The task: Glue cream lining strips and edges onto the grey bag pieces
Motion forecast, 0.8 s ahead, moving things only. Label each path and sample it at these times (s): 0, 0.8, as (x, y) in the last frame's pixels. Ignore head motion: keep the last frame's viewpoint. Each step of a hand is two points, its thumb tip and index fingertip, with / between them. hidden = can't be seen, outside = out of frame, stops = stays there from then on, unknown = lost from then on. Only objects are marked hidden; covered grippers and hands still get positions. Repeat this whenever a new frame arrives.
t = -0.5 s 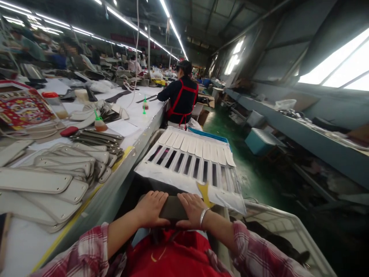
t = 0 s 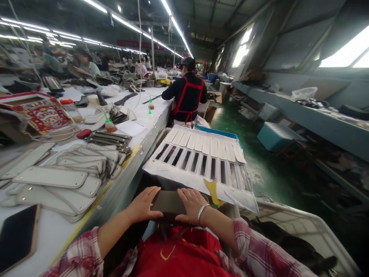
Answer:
left hand: (161, 215)/(161, 189) (147, 202)/(149, 191)
right hand: (175, 219)/(177, 190) (147, 211)/(154, 187)

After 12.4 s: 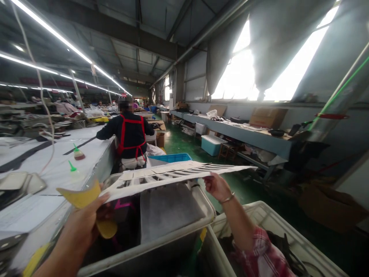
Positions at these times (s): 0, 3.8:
white slotted tray of cream strips: (170, 174) (162, 204)
right hand: (209, 175)/(205, 178) (176, 193)/(176, 196)

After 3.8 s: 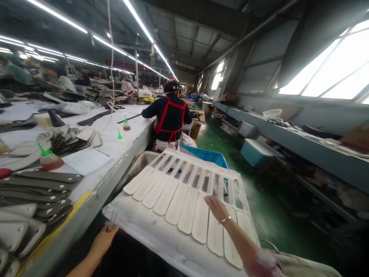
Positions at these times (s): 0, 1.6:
white slotted tray of cream strips: (184, 202) (150, 266)

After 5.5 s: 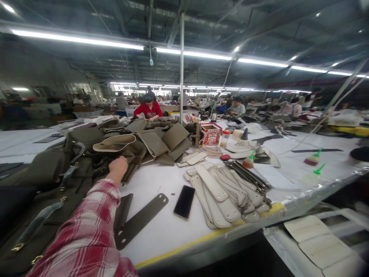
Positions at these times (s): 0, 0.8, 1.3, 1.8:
open-ended grey bag body: (115, 150) (190, 223) hidden outside

